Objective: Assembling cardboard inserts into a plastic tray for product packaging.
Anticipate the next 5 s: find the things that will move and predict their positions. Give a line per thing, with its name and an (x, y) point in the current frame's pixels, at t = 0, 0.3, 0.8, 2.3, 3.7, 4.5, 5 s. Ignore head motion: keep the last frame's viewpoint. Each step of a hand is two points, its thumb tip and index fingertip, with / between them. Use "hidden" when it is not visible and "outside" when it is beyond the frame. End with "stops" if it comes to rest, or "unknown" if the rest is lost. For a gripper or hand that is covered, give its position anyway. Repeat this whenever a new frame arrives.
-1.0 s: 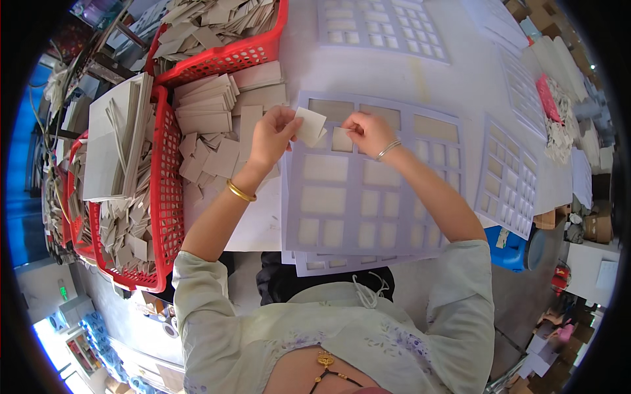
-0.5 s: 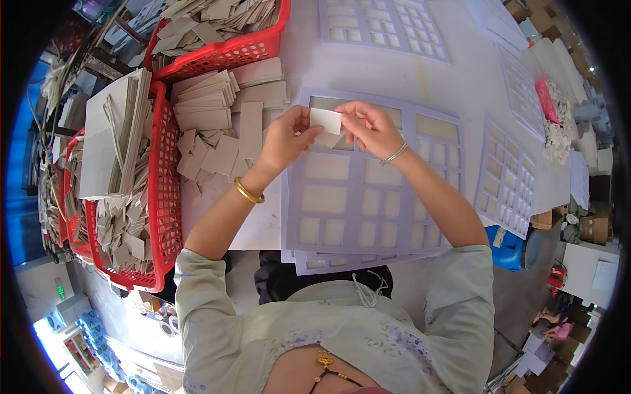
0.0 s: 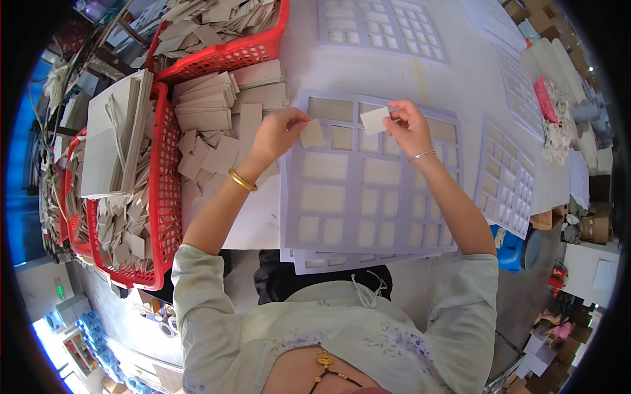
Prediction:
lavender compartment tray: (373, 173) (373, 173) (373, 173) (373, 173) (373, 173) (383, 171) (393, 170)
small white-faced cardboard insert: (375, 120) (370, 141) (366, 141) (369, 140) (369, 140) (369, 138) (369, 127)
small grey cardboard insert: (312, 134) (315, 136) (318, 136) (318, 134) (318, 134) (319, 129) (313, 120)
small grey cardboard insert: (341, 138) (341, 138) (341, 138) (341, 138) (341, 138) (343, 135) (343, 125)
left hand: (304, 125)/(303, 123) (309, 123)/(310, 119) (302, 140)/(310, 136) (168, 226)/(163, 227) (292, 246)/(282, 224) (295, 233)/(291, 228) (269, 218)/(271, 209)
right hand: (384, 119)/(385, 109) (377, 135)/(374, 129) (373, 140)/(371, 135) (306, 178)/(302, 163) (406, 143)/(394, 133) (465, 173)/(464, 174) (476, 162)/(466, 164)

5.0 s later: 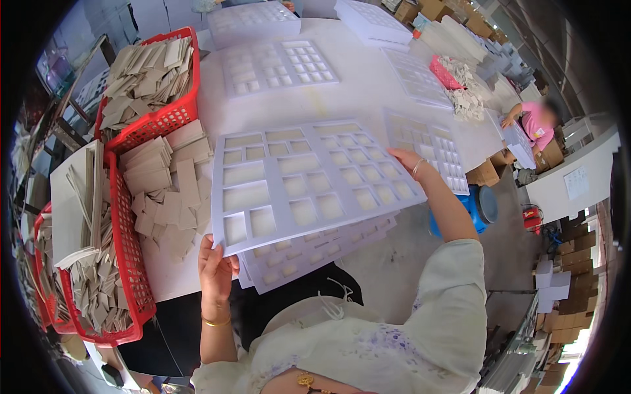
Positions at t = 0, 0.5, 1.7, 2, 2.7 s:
lavender compartment tray: (311, 179) (306, 144) (315, 20) (309, 23) (302, 20)
small white-faced cardboard insert: (278, 150) (277, 108) hidden hidden hidden
small grey cardboard insert: (233, 157) (231, 118) hidden hidden hidden
small grey cardboard insert: (255, 153) (253, 113) hidden hidden hidden
left hand: (217, 244)/(218, 238) (183, 245)/(190, 237) (217, 264)/(213, 256) (226, 266)/(220, 258) (226, 269)/(222, 264)
right hand: (385, 148)/(379, 154) (397, 118)/(382, 119) (315, 24)/(328, 26) (304, 27)/(319, 27) (304, 26)/(320, 24)

